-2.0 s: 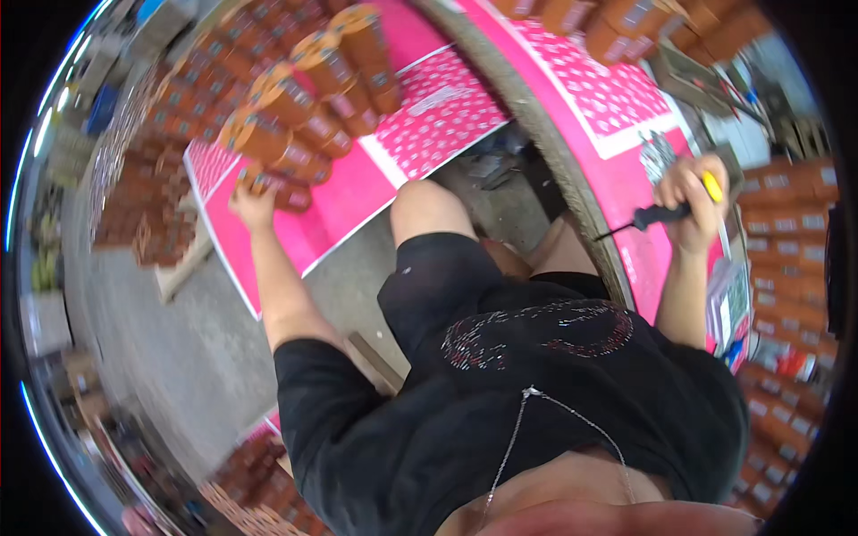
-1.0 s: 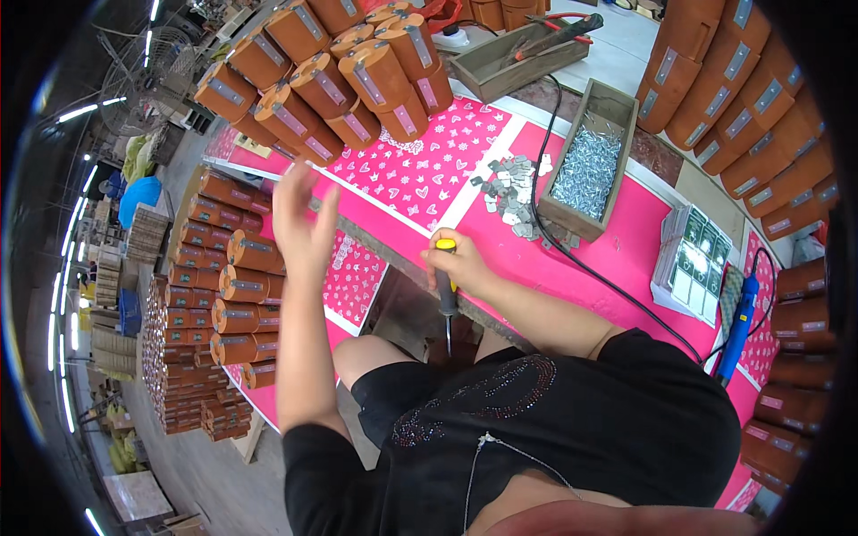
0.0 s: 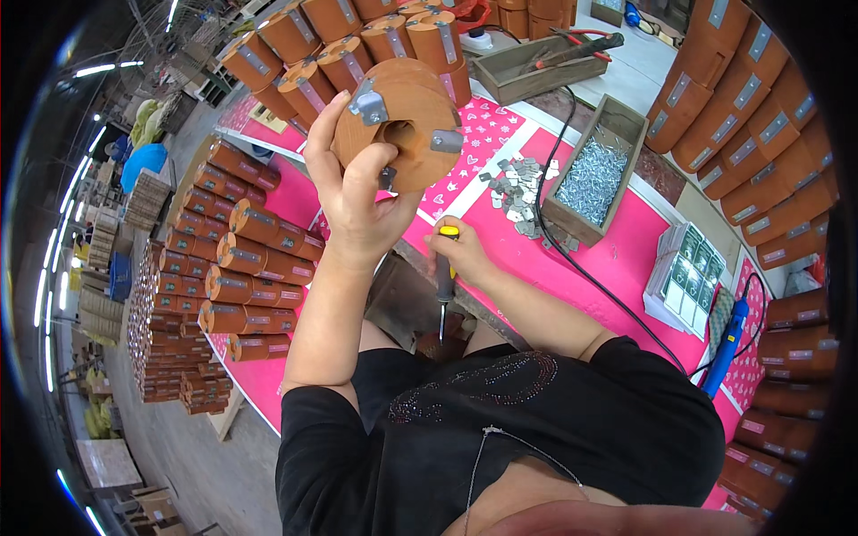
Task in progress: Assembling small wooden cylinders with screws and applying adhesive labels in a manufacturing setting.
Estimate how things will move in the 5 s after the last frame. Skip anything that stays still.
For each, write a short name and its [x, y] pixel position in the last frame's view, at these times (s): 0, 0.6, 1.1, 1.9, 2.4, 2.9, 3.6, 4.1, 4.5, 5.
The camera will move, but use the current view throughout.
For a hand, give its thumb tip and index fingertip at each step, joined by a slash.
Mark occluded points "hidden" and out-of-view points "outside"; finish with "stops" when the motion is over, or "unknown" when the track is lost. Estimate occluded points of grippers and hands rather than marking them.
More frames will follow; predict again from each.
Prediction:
black and yellow handled file tool: [445, 279] [447, 280] [572, 326] [533, 359] [532, 349] [513, 356] [525, 346] [523, 358] [523, 354] [527, 339]
wooden cylinder with metal strips: [398, 127] [377, 199] [431, 268] [486, 293] [483, 293] [485, 301] [488, 302] [490, 302] [484, 298] [483, 299]
left hand: [425, 161]/[393, 143] [405, 232]/[376, 201] [443, 287]/[417, 261] [490, 308]/[474, 266] [493, 307]/[466, 261] [493, 314]/[469, 274] [492, 309]/[473, 274] [495, 313]/[471, 276] [490, 310]/[461, 272] [492, 309]/[464, 274]
right hand: [427, 238]/[434, 237] [433, 236]/[440, 235] [728, 336]/[700, 361] [490, 337]/[503, 344] [515, 334]/[535, 336] [528, 355]/[555, 357] [486, 328]/[497, 330] [536, 372]/[562, 376] [520, 357]/[539, 366] [492, 324]/[503, 326]

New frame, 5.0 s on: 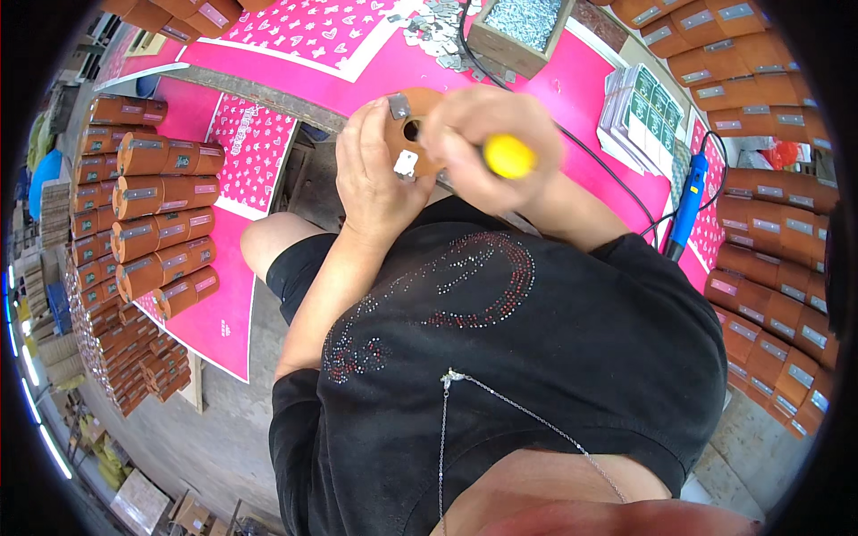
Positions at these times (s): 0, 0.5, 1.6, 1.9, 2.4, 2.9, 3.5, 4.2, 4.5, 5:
black and yellow handled file tool: [493, 151] [487, 169] [459, 152] [419, 206] [401, 216] [479, 184] [355, 150] [355, 189] [363, 186] [576, 114]
wooden cylinder with metal strips: [414, 131] [419, 136] [274, 159] [281, 154] [301, 154] [311, 151] [239, 149] [243, 154] [243, 156] [281, 87]
left hand: [426, 148]/[384, 99] [425, 157]/[386, 103] [210, 174]/[251, 129] [210, 171]/[258, 121] [221, 166]/[261, 120] [229, 155]/[260, 114] [178, 164]/[203, 137] [176, 174]/[200, 135] [163, 173]/[187, 132] [333, 132]/[139, 115]
right hand: [438, 140]/[456, 137] [467, 178]/[494, 179] [672, 121]/[671, 143] [585, 290]/[597, 248] [477, 256]/[511, 234] [661, 211]/[658, 216] [329, 167]/[300, 132] [353, 199]/[297, 141] [339, 197]/[300, 169] [613, 61]/outside

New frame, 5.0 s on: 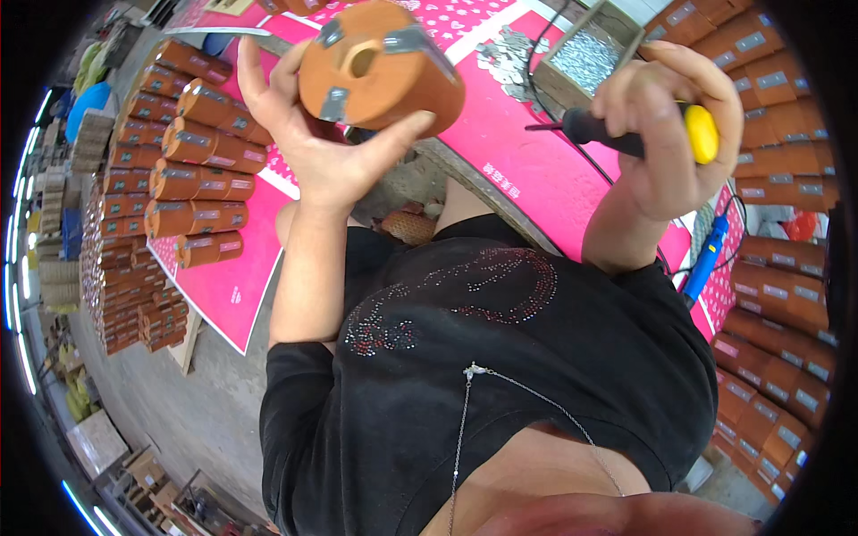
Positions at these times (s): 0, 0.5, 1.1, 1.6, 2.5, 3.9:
black and yellow handled file tool: [610, 130] [653, 152] [674, 170] [596, 160] [543, 160] [576, 112]
wooden cylinder with metal strips: [382, 70] [470, 98] [490, 118] [484, 117] [480, 135] [510, 117]
left hand: [413, 119]/[250, 52] [491, 130]/[428, 49] [482, 147]/[445, 93] [473, 150]/[440, 91] [477, 159]/[451, 113] [468, 126]/[475, 116]
right hand: [639, 96]/[641, 46] [705, 130]/[707, 90] [780, 232]/[807, 188] [681, 225]/[708, 193] [543, 148]/[560, 138] [616, 89]/[621, 93]

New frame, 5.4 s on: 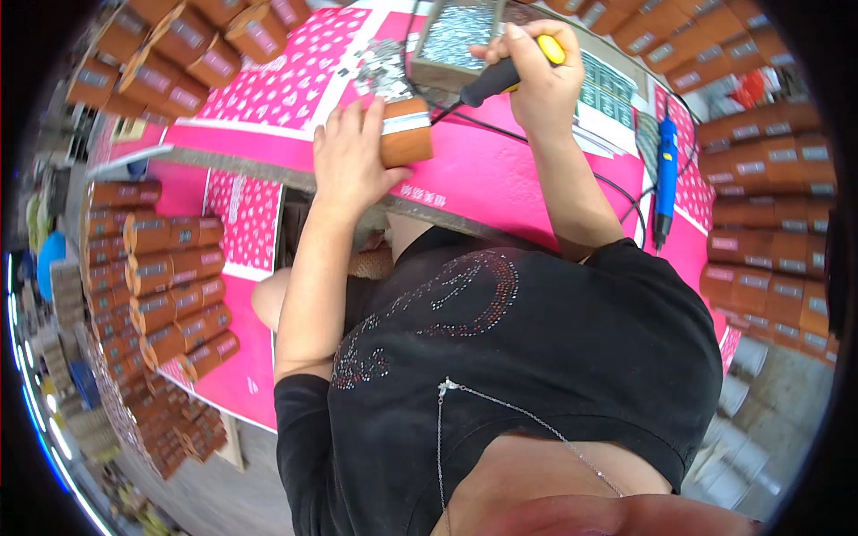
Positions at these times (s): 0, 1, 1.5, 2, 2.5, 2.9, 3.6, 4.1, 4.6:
black and yellow handled file tool: [491, 82] [501, 168] stops
wooden cylinder with metal strips: [401, 131] [352, 154] [353, 159] [367, 145] [379, 135] stops
left hand: [401, 163]/[376, 96] [341, 140]/[332, 152] [340, 142]/[337, 155] [362, 125]/[340, 133] [537, 126]/[539, 94] [573, 147]/[580, 122] [570, 137]/[570, 127] [571, 137]/[568, 137] [565, 130]/[569, 128]
right hand: [515, 31]/[523, 33] [592, 108]/[595, 99] [580, 105]/[587, 99] [588, 136]/[585, 115] [596, 145]/[595, 133] [603, 137]/[604, 127] [588, 161]/[592, 154] [589, 136]/[589, 122] [575, 140]/[582, 123]

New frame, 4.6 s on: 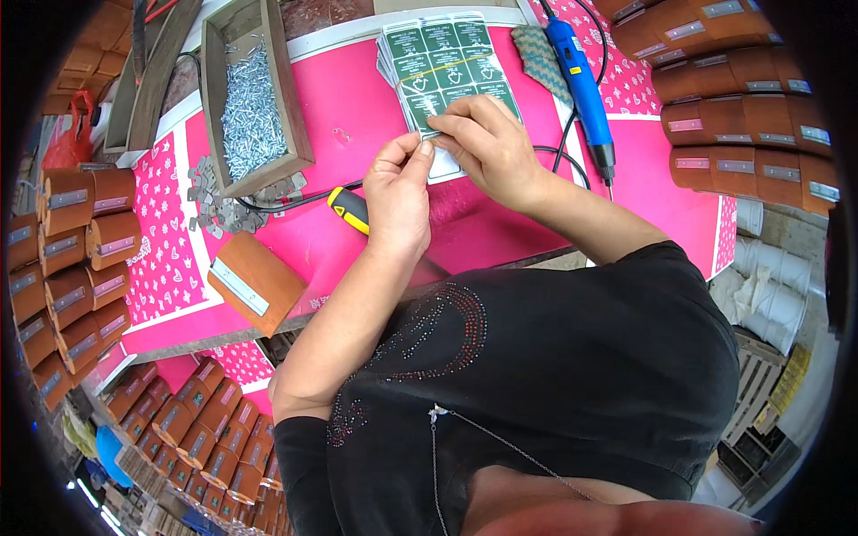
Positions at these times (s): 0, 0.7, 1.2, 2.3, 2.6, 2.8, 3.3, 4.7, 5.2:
wooden cylinder with metal strips: [256, 283] [256, 283] [256, 283] [256, 283] [245, 276] [267, 229] [240, 309] [267, 430] [270, 407]
green adhesive label: [428, 113] [425, 112] [432, 113] [272, 289] [259, 240] [255, 219] [199, 321] [268, 474] [265, 449]
left hand: [424, 139]/[429, 129] [426, 135]/[428, 129] [425, 138]/[423, 132] [294, 281]/[294, 269] [262, 276]/[209, 289] [276, 239]/[238, 251] [230, 356]/[230, 315] [286, 467]/[254, 447] [289, 442]/[251, 426]
right hand: [442, 144]/[437, 121] [448, 133]/[440, 120] [442, 119]/[440, 108] [294, 266]/[285, 257] [277, 206]/[268, 195] [255, 200]/[255, 190] [204, 291]/[205, 312] [261, 462]/[259, 452] [260, 439]/[260, 423]

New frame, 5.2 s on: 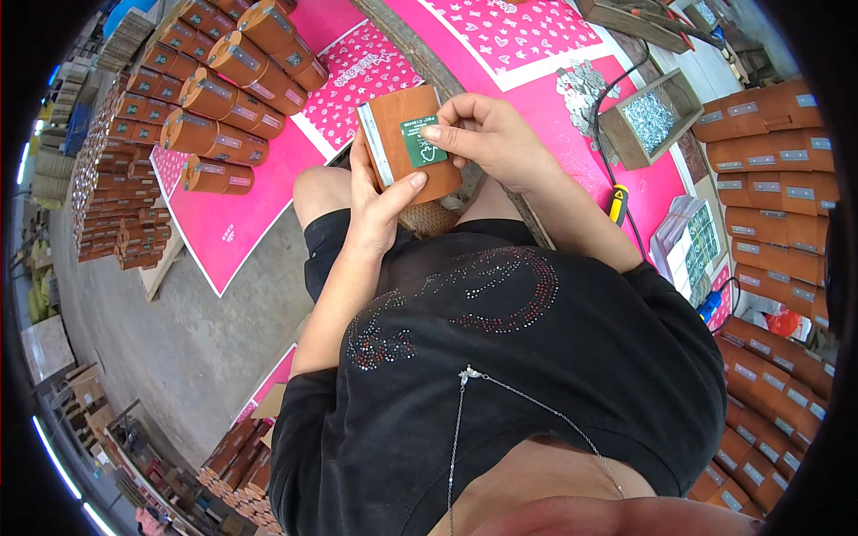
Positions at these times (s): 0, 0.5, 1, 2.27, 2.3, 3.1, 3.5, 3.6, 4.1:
wooden cylinder with metal strips: [409, 145] [409, 145] hidden [409, 155] [410, 156] [424, 156] [415, 171] [420, 173] [436, 176]
green adhesive label: [424, 141] [424, 140] [424, 141] [417, 151] [418, 154] [435, 164] [433, 181] [437, 180] hidden
right hand: [422, 133]/[433, 133] [423, 132]/[436, 136] [423, 133]/[437, 136] [410, 143]/[448, 108] [409, 142]/[448, 105] [425, 194]/[419, 102] [420, 185]/[406, 115] [426, 183]/[412, 119] [449, 191]/[434, 143]

